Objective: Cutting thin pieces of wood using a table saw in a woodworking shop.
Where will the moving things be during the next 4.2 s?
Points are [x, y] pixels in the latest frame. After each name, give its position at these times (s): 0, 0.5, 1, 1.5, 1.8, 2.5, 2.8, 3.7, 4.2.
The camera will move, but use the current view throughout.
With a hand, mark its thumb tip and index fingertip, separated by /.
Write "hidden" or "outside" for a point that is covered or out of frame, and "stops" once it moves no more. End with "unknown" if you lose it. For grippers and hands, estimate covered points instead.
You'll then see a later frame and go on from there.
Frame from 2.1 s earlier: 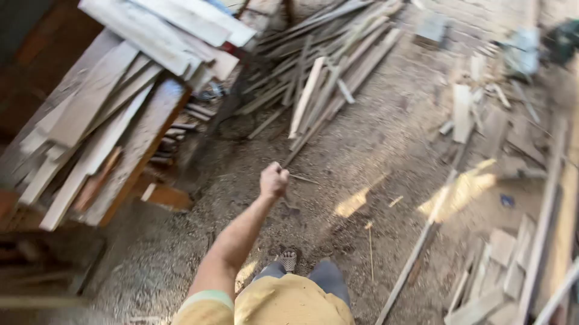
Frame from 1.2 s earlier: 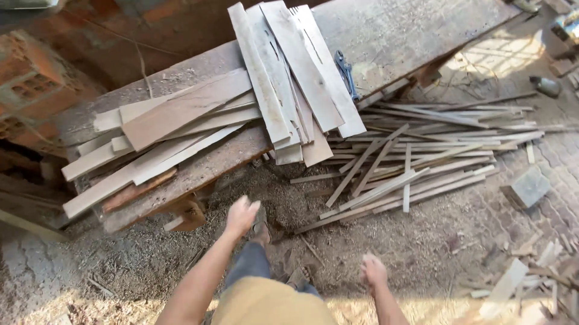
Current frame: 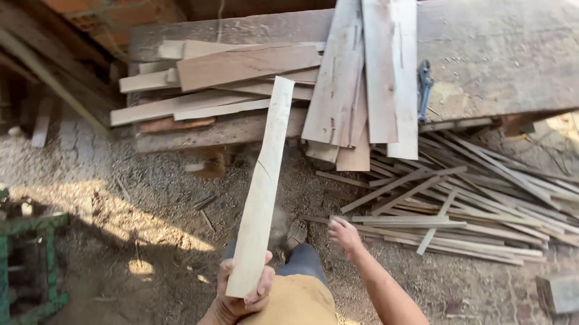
narrow pale wooden board: [263, 185] [200, 250] outside outside outside outside outside outside outside
left hand: [231, 259]/[270, 256] outside outside outside outside outside outside outside outside
right hand: [332, 223]/[331, 217] [211, 232]/[193, 252] outside outside outside outside outside outside outside

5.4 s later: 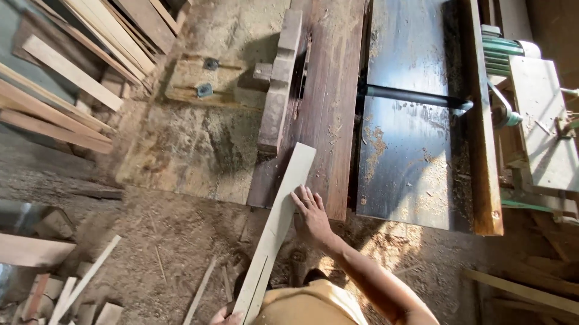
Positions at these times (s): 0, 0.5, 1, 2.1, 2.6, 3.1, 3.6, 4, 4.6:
narrow pale wooden board: [275, 230] [285, 204] [291, 182] [295, 146] [296, 141] [296, 130] [298, 113] [302, 101] [298, 121]
thin wooden offcut strip: hidden hidden hidden hidden hidden hidden hidden [311, 102] [307, 121]
right hand: [297, 214]/[294, 190] [284, 217]/[295, 186] [291, 193]/[298, 166] [280, 248]/[283, 197] [280, 241]/[281, 194] [282, 222]/[281, 179] [286, 199]/[285, 171] [289, 181]/[289, 161] [287, 213]/[288, 189]

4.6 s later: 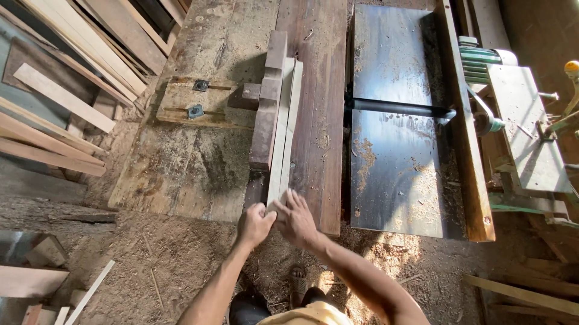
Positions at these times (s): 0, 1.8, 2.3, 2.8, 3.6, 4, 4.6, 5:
narrow pale wooden board: [283, 131] hidden hidden [282, 238] outside outside hidden hidden
thin wooden offcut strip: [291, 131] [317, 198] [331, 66] hidden hidden hidden hidden hidden
right hand: [276, 223]/[275, 199] [308, 311]/[304, 282] [363, 160]/[371, 143] [309, 317]/[305, 301] [328, 264]/[326, 253] unknown

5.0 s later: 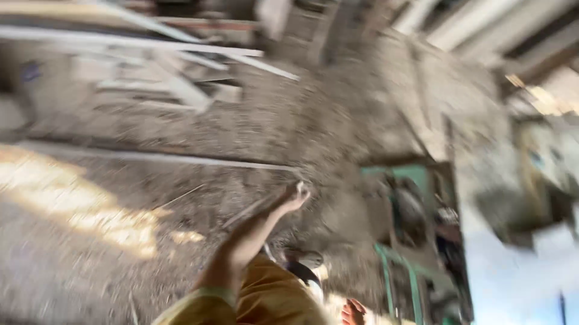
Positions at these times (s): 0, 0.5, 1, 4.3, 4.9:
right hand: [344, 294]/[344, 293] outside outside outside outside

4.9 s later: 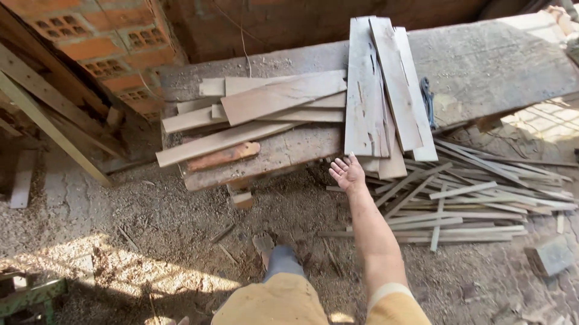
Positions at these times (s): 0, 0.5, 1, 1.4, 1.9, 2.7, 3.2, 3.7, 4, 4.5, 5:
wide pale board with dark cracks: [363, 88] [330, 130] [297, 203] outside outside outside outside outside outside outside outside
right hand: [350, 154]/[341, 157] [310, 209]/[301, 213] [265, 296]/[259, 294] outside outside outside outside outside outside outside outside

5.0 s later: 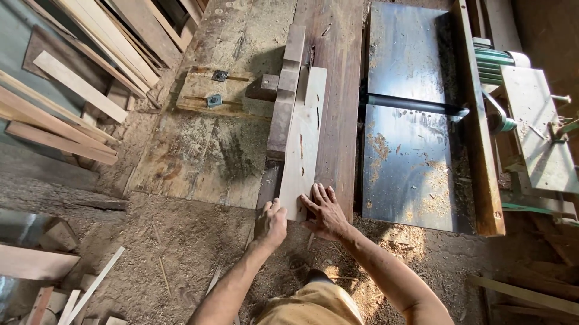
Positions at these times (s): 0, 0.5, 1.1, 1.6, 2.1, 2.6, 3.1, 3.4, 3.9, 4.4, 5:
wide pale board with dark cracks: [303, 142] [304, 116] [299, 224] [245, 182] [281, 241] [291, 210] [299, 193] [301, 180] [301, 179] [304, 153] [303, 122]
left hand: [281, 214]/[283, 216] [284, 196]/[283, 188] [290, 294]/[277, 287] [229, 300]/[248, 303] [222, 314]/[230, 303] [268, 279]/[266, 279] [278, 255]/[270, 255] [283, 240]/[272, 239] [290, 262]/[278, 249] [283, 233]/[281, 228] [284, 197]/[284, 196]
right hand: [301, 225]/[301, 193] [301, 191]/[300, 167] [306, 266]/[308, 264] [299, 263]/[297, 251] [304, 227]/[304, 206] [286, 218]/[304, 191] [297, 204]/[306, 178] [296, 206]/[304, 173] [294, 276]/[293, 228] [298, 243]/[293, 201] [297, 204]/[291, 167]

